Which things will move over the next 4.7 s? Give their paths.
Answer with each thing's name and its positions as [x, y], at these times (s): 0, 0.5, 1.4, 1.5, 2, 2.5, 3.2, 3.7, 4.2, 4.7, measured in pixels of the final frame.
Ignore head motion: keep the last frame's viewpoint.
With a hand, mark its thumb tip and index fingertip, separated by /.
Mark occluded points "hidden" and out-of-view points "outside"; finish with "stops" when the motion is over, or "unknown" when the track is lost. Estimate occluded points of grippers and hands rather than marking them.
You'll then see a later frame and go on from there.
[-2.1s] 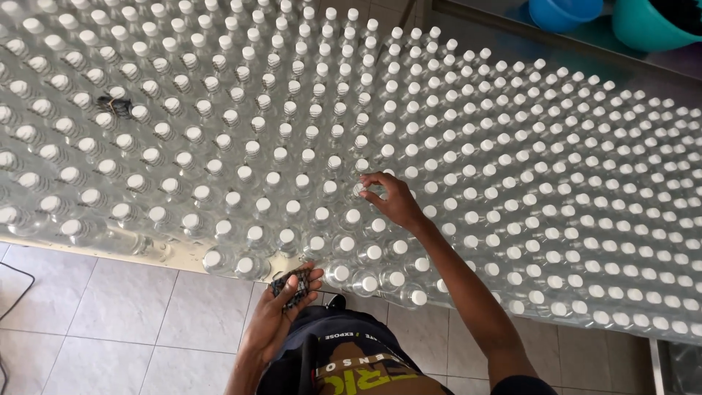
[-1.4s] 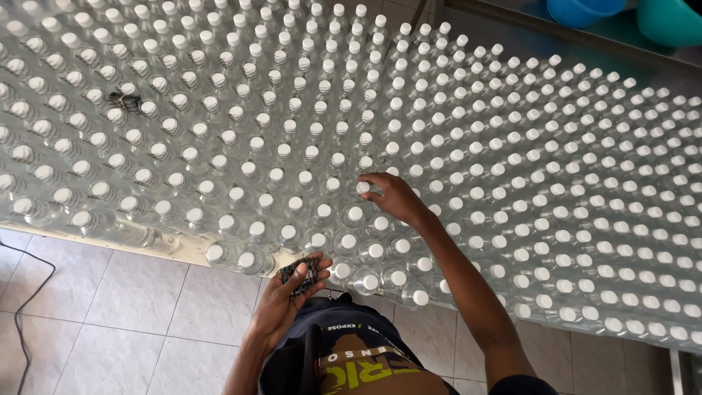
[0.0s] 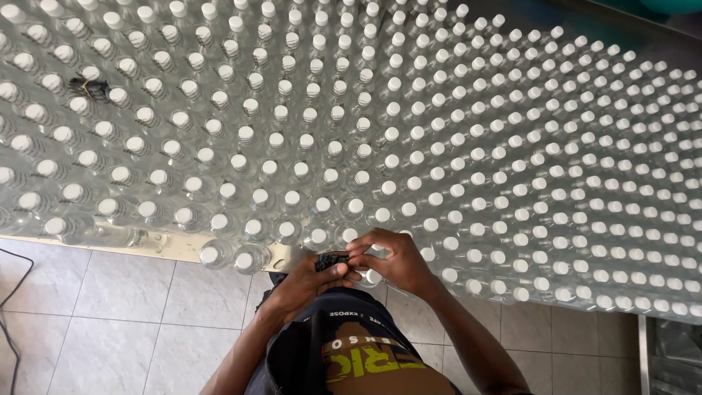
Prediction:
bundle of black-printed plastic cap seals: [330, 261] [314, 254] [310, 254] [311, 253] [321, 255] [309, 256] [296, 255] [294, 258] [306, 268] [345, 297]
clear plastic cap seal: hidden [353, 204] [356, 206] [355, 206] [351, 237] stops
clear plastic cap seal: hidden hidden hidden hidden hidden [348, 234] [349, 227] [349, 235] [350, 236] [348, 270]
left hand: [347, 266]/[358, 264] [323, 249]/[336, 242] [319, 248]/[333, 244] [319, 248]/[333, 245] [332, 249]/[346, 249] [322, 252]/[332, 244] [305, 250]/[316, 240] [303, 251]/[314, 240] [314, 262]/[324, 248] [357, 295]/[367, 286]
right hand: [351, 264]/[348, 247] [354, 196]/[351, 186] [350, 214]/[349, 194] [349, 214]/[348, 193] [349, 236]/[345, 216] [351, 234]/[351, 223] [351, 221]/[341, 213] [354, 247]/[346, 234] [346, 245]/[340, 227] [364, 304]/[357, 277]

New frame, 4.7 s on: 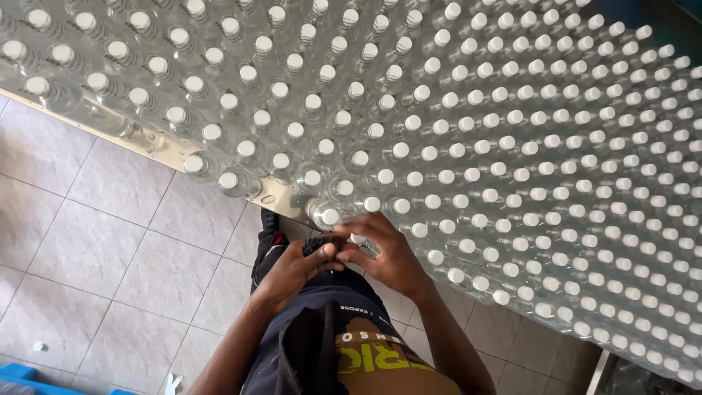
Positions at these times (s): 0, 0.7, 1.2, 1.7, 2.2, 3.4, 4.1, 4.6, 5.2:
bundle of black-printed plastic cap seals: [320, 245] [284, 236] [264, 223] [248, 221] [257, 234] [290, 248] [314, 257] [313, 263] [333, 284]
clear plastic cap seal: hidden [314, 229] [327, 211] [331, 215] stops
left hand: [333, 246]/[347, 241] [296, 237]/[313, 230] [270, 220]/[292, 219] [254, 218]/[276, 217] [269, 237]/[288, 240] [299, 250]/[315, 246] [326, 257]/[338, 249] [324, 260]/[335, 248] [344, 280]/[358, 268]
right hand: [337, 256]/[337, 227] [313, 234]/[313, 218] [329, 208]/[326, 196] [320, 224]/[329, 220] [313, 238]/[326, 215] [366, 239]/[363, 226] [350, 243]/[354, 223] [352, 244]/[354, 223] [364, 278]/[361, 257]

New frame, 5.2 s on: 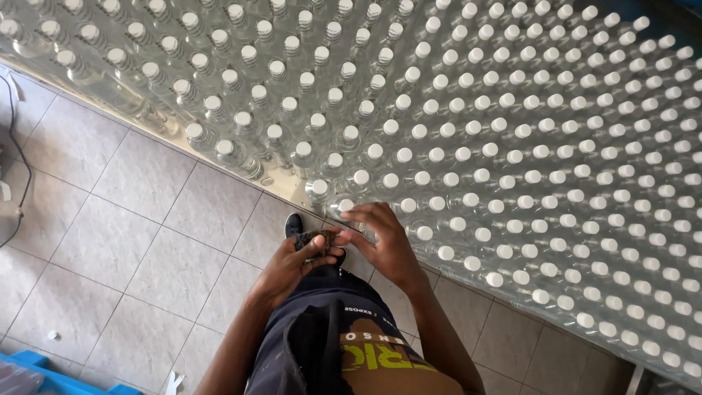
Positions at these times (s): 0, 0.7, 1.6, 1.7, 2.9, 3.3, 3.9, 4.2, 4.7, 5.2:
bundle of black-printed plastic cap seals: [314, 241] [308, 216] [289, 174] [291, 176] [324, 187] [304, 174] [305, 171] [301, 172] [303, 170] [322, 179]
clear plastic cap seal: hidden hidden hidden hidden [368, 130] [372, 138] [373, 141] [373, 143] [380, 106] [380, 106]
left hand: [323, 235]/[340, 230] [322, 222]/[337, 225] [296, 170]/[315, 170] [301, 173]/[320, 172] [335, 185]/[351, 184] [312, 169]/[330, 171] [311, 167]/[329, 166] [307, 167]/[326, 165] [313, 164]/[334, 167] [334, 180]/[351, 191]
right hand: [343, 235]/[341, 214] [329, 220]/[328, 205] [354, 182]/[356, 175] [357, 180]/[361, 177] [374, 143]/[372, 129] [377, 151]/[378, 144] [371, 157]/[377, 130] [375, 159]/[376, 138] [356, 160]/[358, 141] [345, 181]/[346, 164]

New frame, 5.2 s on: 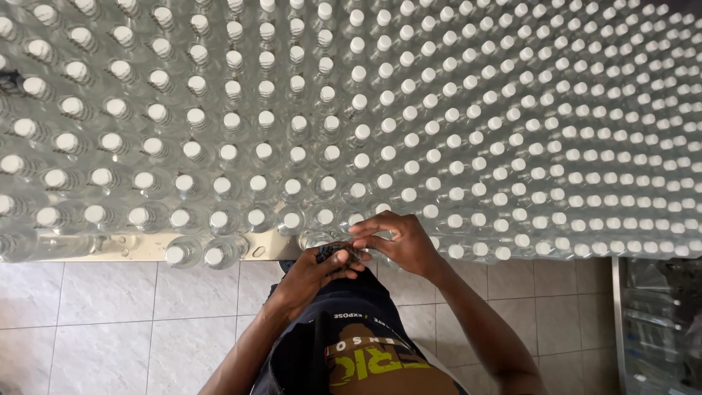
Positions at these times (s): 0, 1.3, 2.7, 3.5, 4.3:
bundle of black-printed plastic cap seals: [332, 252] [316, 234] [324, 233] [318, 233] [314, 235]
clear plastic cap seal: [352, 244] [362, 160] [364, 130] [364, 130] hidden
clear plastic cap seal: hidden hidden [356, 117] [370, 122] [364, 130]
left hand: [347, 252]/[361, 249] [321, 224]/[333, 216] [328, 223]/[339, 214] [323, 223]/[335, 213] [320, 224]/[331, 215]
right hand: [355, 247]/[350, 231] [364, 171]/[370, 165] [361, 119]/[352, 110] [368, 128]/[370, 123] [364, 145]/[371, 138]

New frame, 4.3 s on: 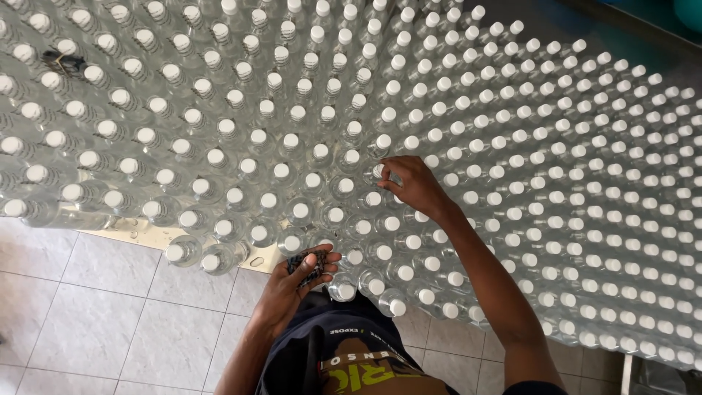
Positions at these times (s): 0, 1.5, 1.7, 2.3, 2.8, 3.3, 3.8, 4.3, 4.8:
bundle of black-printed plastic cap seals: [307, 266] [322, 257] [317, 260] [310, 257] [314, 257] [330, 257] [315, 257] [302, 260] [301, 259]
clear plastic cap seal: hidden [369, 162] [384, 129] [384, 141] stops
left hand: [314, 257]/[329, 248] [327, 249]/[344, 242] [319, 250]/[338, 243] [313, 247]/[332, 241] [318, 245]/[336, 239] [339, 250]/[355, 251] [319, 249]/[337, 240] [305, 250]/[324, 242] [303, 248]/[322, 240]
right hand: [378, 185]/[386, 179] [372, 169]/[369, 155] [386, 127]/[379, 113] [384, 149]/[386, 142] [382, 153]/[384, 130] [347, 246]/[346, 233] [388, 114]/[383, 103] [388, 120]/[388, 110] [385, 122]/[384, 107]

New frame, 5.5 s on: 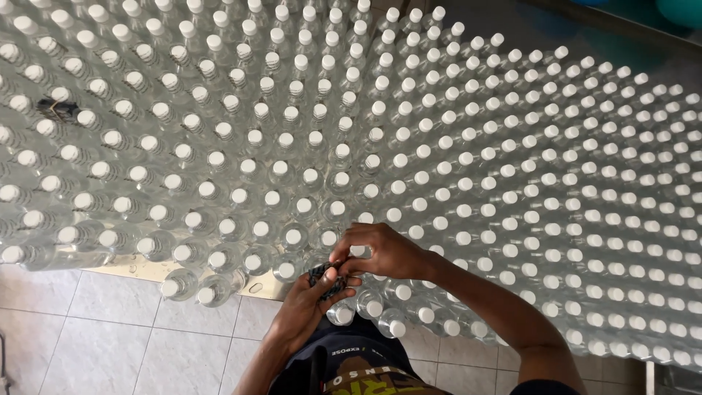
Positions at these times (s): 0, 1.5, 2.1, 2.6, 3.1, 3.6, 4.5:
bundle of black-printed plastic cap seals: [327, 280] [292, 283] [288, 283] [296, 279] [330, 275] [313, 278] [290, 284]
clear plastic cap seal: hidden hidden hidden hidden hidden [372, 152] [407, 108]
left hand: [334, 269]/[352, 272] [290, 272]/[310, 263] [286, 273]/[306, 263] [296, 269]/[317, 262] [336, 265]/[356, 264] [314, 268]/[333, 259] [289, 274]/[307, 263]
right hand: [339, 272]/[333, 261] [385, 96]/[379, 93] [377, 113]/[385, 111] [378, 115]/[382, 99] [343, 261]/[339, 249] [374, 156]/[369, 146] [402, 116]/[403, 101]

